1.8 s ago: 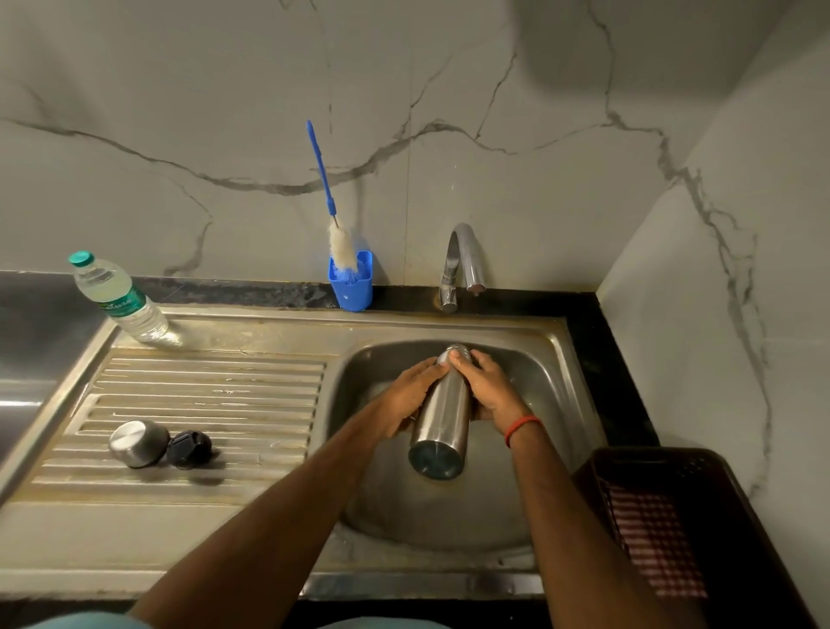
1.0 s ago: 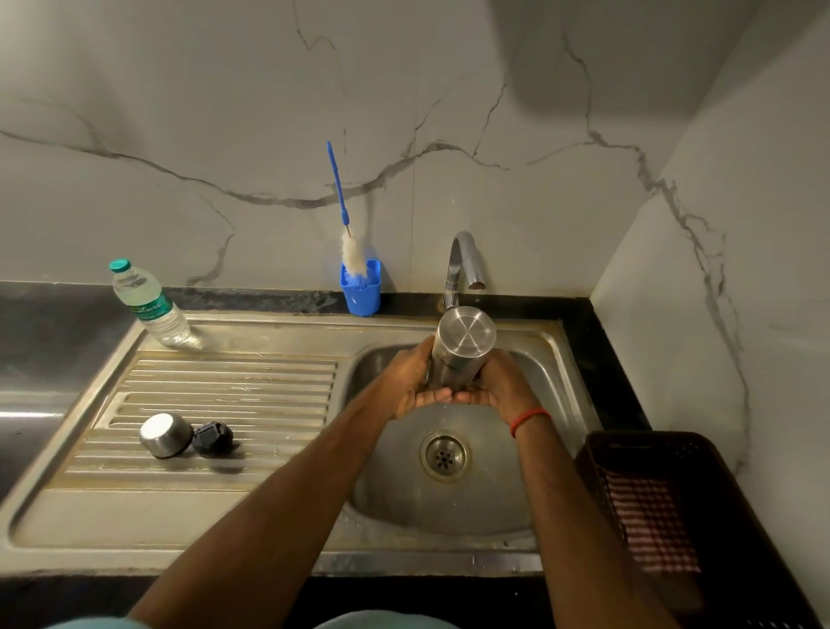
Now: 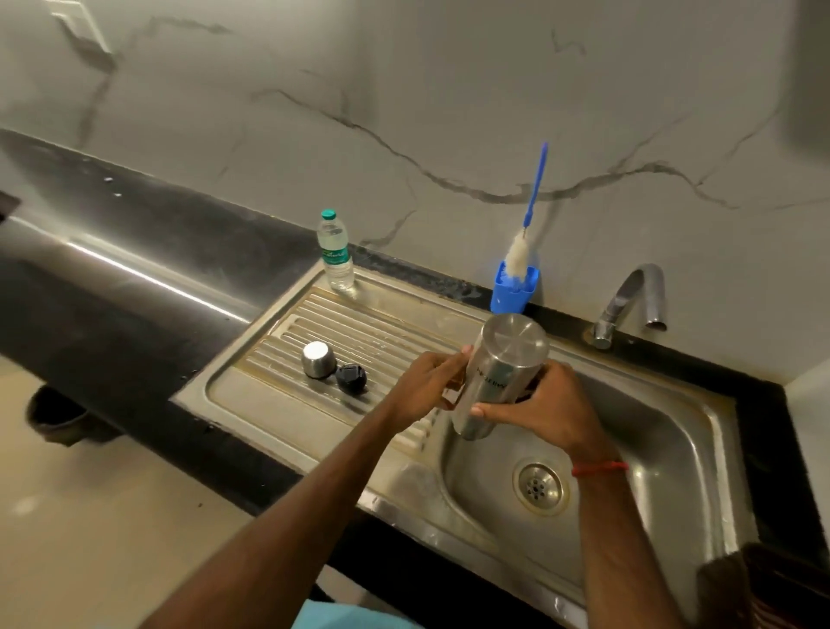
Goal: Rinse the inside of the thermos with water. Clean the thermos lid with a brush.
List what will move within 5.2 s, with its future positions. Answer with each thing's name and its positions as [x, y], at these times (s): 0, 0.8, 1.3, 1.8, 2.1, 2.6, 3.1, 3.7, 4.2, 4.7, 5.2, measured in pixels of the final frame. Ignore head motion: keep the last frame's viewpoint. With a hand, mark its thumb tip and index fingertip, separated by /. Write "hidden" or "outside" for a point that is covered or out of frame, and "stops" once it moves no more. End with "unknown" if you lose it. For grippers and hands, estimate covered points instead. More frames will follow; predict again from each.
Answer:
steel thermos: [499, 374] [250, 339] [210, 347] stops
black thermos lid: [351, 379] [351, 379] [351, 379] [351, 379] [351, 379] [347, 381] [328, 381] [374, 389] [397, 378] [427, 361] [437, 330]
left hand: [473, 346]/[471, 386] [216, 331]/[251, 352] [186, 347]/[221, 353] [186, 353]/[217, 354] [183, 368]/[192, 387] [250, 429]/[243, 447] [318, 350]/[355, 373] [375, 342]/[405, 389] [393, 342]/[425, 377] [404, 320]/[449, 351] [411, 300]/[455, 328]
right hand: [476, 411]/[492, 366] [232, 376]/[258, 333] [195, 379]/[221, 339] [200, 385]/[223, 347] [260, 373]/[278, 348] [331, 396]/[342, 367] [287, 401]/[322, 358] [349, 405]/[369, 366] [373, 379]/[391, 369] [444, 349]/[462, 321] [523, 228]/[538, 227]

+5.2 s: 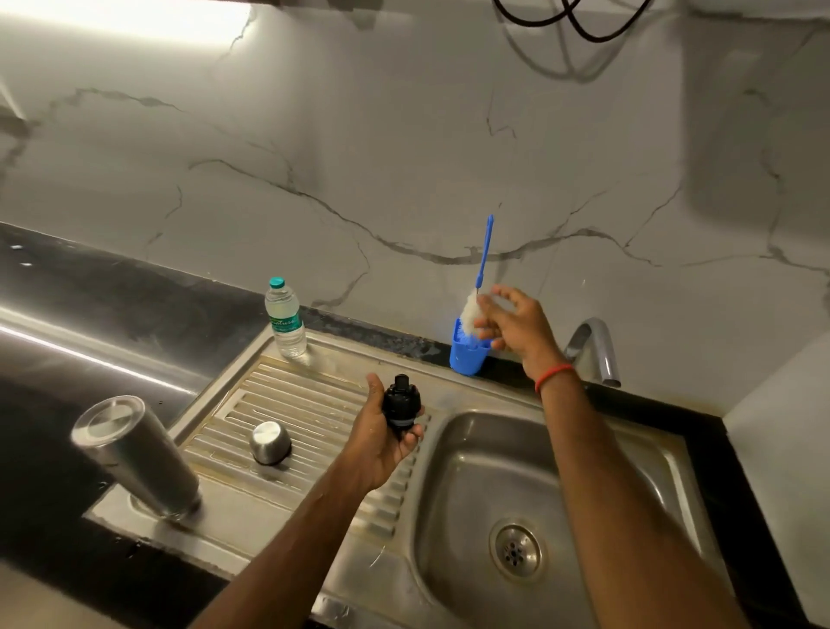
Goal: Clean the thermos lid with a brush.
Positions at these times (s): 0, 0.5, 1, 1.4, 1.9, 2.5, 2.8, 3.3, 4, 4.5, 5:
black thermos lid: [401, 403] [408, 390] [414, 400] [415, 428] [416, 441] [412, 453] [407, 442] [422, 439] [395, 440] [408, 462] [436, 484]
blue and white bottle brush: [477, 291] [489, 278] [508, 239] [508, 395] [501, 454] [505, 466] [510, 469] [486, 447] [515, 480] [513, 491] [492, 472]
left hand: [372, 375]/[419, 399] [379, 375]/[417, 396] [393, 376]/[422, 401] [407, 397]/[422, 418] [396, 409]/[423, 428] [396, 417]/[417, 440] [403, 413]/[417, 430] [418, 405]/[434, 424] [407, 406]/[420, 423] [412, 403]/[441, 412] [434, 416]/[461, 430]
right hand: [479, 296]/[491, 291] [496, 249]/[491, 251] [550, 199]/[516, 214] [521, 406]/[514, 412] [537, 514]/[529, 519] [531, 489]/[520, 494] [538, 494]/[527, 501] [510, 483]/[501, 482] [542, 522]/[528, 525] [529, 516]/[517, 524] [527, 506]/[518, 516]

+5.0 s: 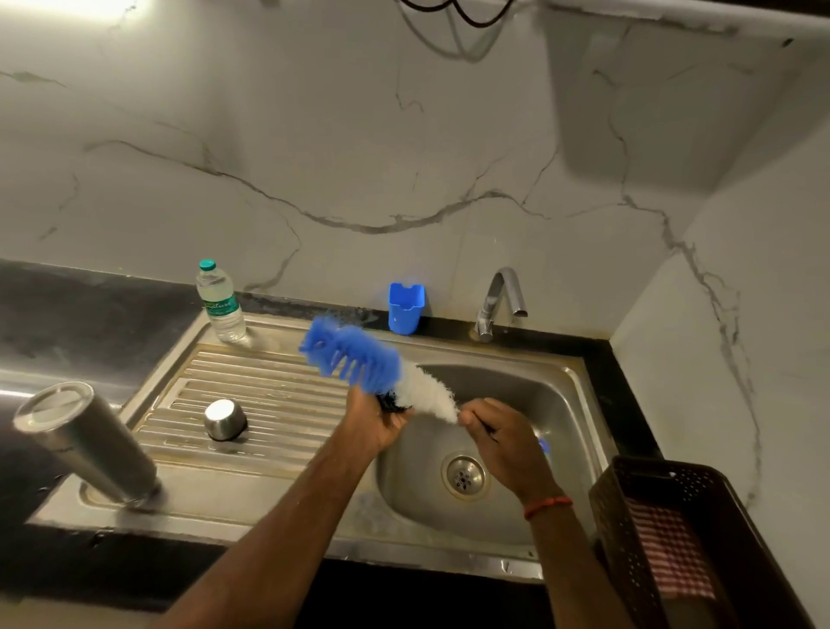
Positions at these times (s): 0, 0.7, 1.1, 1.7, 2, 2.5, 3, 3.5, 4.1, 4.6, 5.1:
black thermos lid: [390, 402] [396, 380] [393, 366] [414, 371] [403, 376] [390, 371] [370, 360] [376, 350] [365, 376] [359, 366] [359, 378]
blue and white bottle brush: [436, 399] [450, 388] [489, 390] [455, 369] [453, 384] [429, 373] [436, 382] [462, 353] [413, 380] [396, 362] [417, 393]
left hand: [381, 359]/[406, 366] [390, 351]/[413, 350] [379, 342]/[401, 345] [405, 350]/[423, 353] [393, 346]/[416, 350] [346, 343]/[399, 342] [331, 339]/[381, 336] [365, 333]/[384, 343] [355, 349]/[366, 348] [347, 345]/[361, 349] [347, 348]/[364, 347]
right hand: [465, 413]/[459, 424] [476, 412]/[470, 428] [508, 416]/[498, 425] [481, 397]/[475, 406] [474, 415]/[468, 416] [453, 404]/[446, 413] [458, 413]/[449, 416] [479, 390]/[463, 383] [432, 406]/[421, 401] [425, 392]/[416, 381] [442, 425]/[432, 413]

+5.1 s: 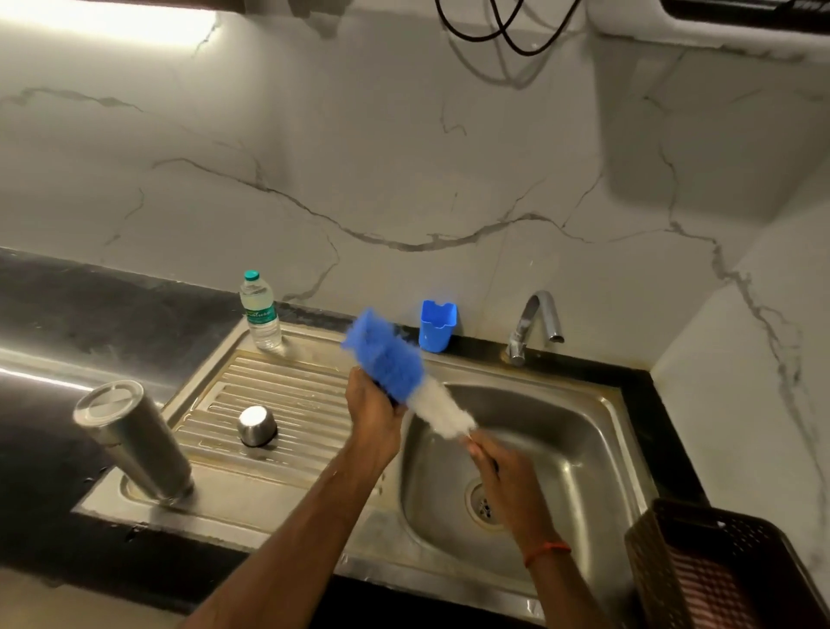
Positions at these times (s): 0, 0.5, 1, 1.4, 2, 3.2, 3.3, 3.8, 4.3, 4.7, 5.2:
black thermos lid: [389, 394] [397, 404] [398, 401] [402, 406] [404, 376] [395, 379] [389, 369] [395, 410] [409, 375] [400, 396] [393, 380]
blue and white bottle brush: [446, 414] [459, 422] [472, 429] [475, 430] [504, 386] [478, 396] [491, 386] [464, 417] [442, 394] [447, 388] [467, 392]
left hand: [379, 363]/[396, 364] [390, 364]/[403, 367] [395, 379]/[410, 383] [401, 381]/[416, 391] [393, 353]/[419, 364] [391, 363]/[410, 365] [386, 361]/[408, 361] [393, 374]/[411, 385] [390, 370]/[411, 381] [397, 364]/[412, 372] [395, 358]/[410, 361]
right hand: [470, 449]/[461, 435] [486, 457]/[473, 444] [492, 455]/[482, 441] [489, 452]/[479, 442] [528, 416]/[512, 431] [509, 421]/[498, 433] [518, 423]/[505, 432] [487, 430]/[479, 428] [475, 416]/[464, 413] [480, 405]/[465, 408] [511, 409]/[503, 432]

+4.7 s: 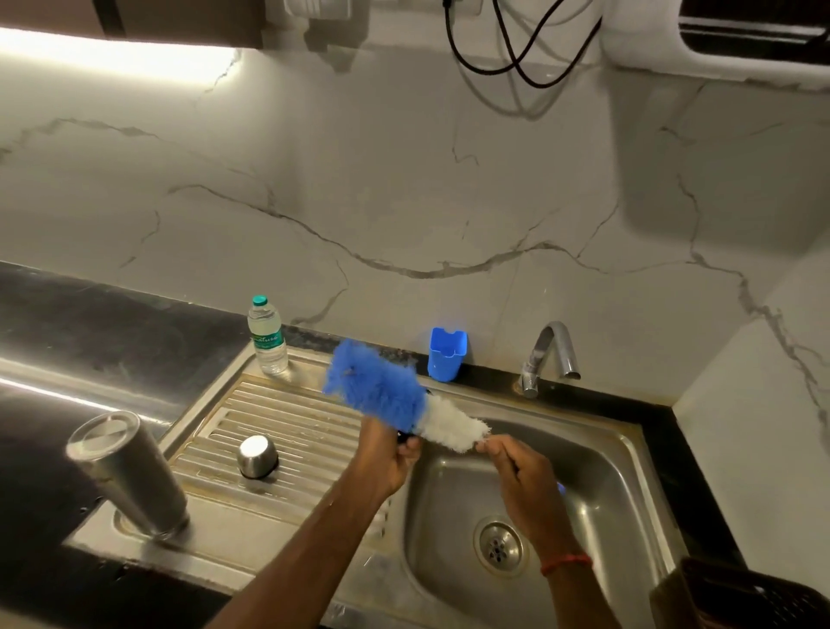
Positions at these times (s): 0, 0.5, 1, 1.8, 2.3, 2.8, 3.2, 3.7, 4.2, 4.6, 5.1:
black thermos lid: [405, 434] [398, 418] [417, 427] [432, 432] [407, 413] [400, 414] [400, 404] [414, 409] [401, 423] [406, 402] [361, 402]
blue and white bottle brush: [455, 427] [476, 431] [493, 441] [494, 435] [528, 426] [476, 441] [481, 449] [497, 436] [431, 419] [421, 438] [438, 455]
left hand: [402, 399]/[418, 409] [400, 394]/[417, 398] [411, 399]/[426, 405] [428, 399]/[442, 409] [396, 377]/[424, 398] [397, 382]/[422, 394] [386, 377]/[420, 392] [406, 383]/[424, 390] [390, 401]/[402, 407] [384, 407]/[400, 418] [362, 381]/[380, 394]
right hand: [490, 447]/[474, 450] [524, 453]/[515, 477] [536, 463]/[523, 485] [529, 458]/[517, 475] [557, 458]/[541, 470] [505, 478]/[495, 478] [504, 483]/[491, 477] [518, 468]/[509, 458] [458, 457]/[447, 447] [445, 465]/[435, 465] [456, 481]/[440, 506]

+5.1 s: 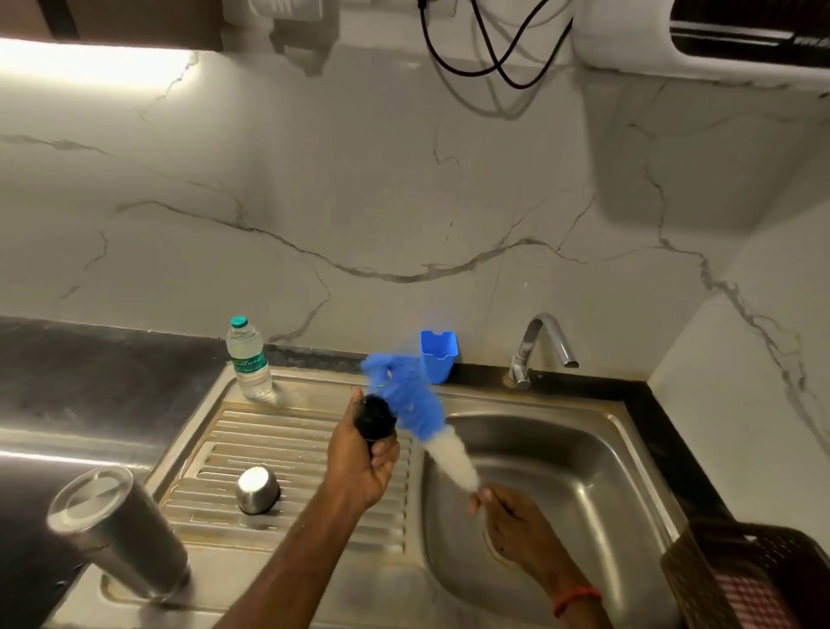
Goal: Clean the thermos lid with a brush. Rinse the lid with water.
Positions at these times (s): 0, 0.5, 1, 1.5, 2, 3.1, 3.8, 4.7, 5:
black thermos lid: [375, 418] [375, 398] [392, 371] [390, 373] [386, 356] [494, 418] [550, 427] stops
blue and white bottle brush: [454, 460] [484, 419] [459, 361] [445, 343] [448, 297] [438, 300] stops
left hand: [372, 396]/[394, 407] [362, 378]/[389, 389] [380, 352]/[404, 367] [379, 354]/[399, 370] [376, 337]/[393, 351] [473, 404]/[482, 404] [521, 384]/[521, 393] [526, 368]/[520, 385] [520, 388]/[521, 408]
right hand: [479, 484]/[467, 512] [505, 459]/[491, 465] [468, 380]/[463, 364] [457, 330]/[438, 334] [449, 279]/[453, 272] [476, 430]/[495, 400] [535, 441]/[550, 413] stops

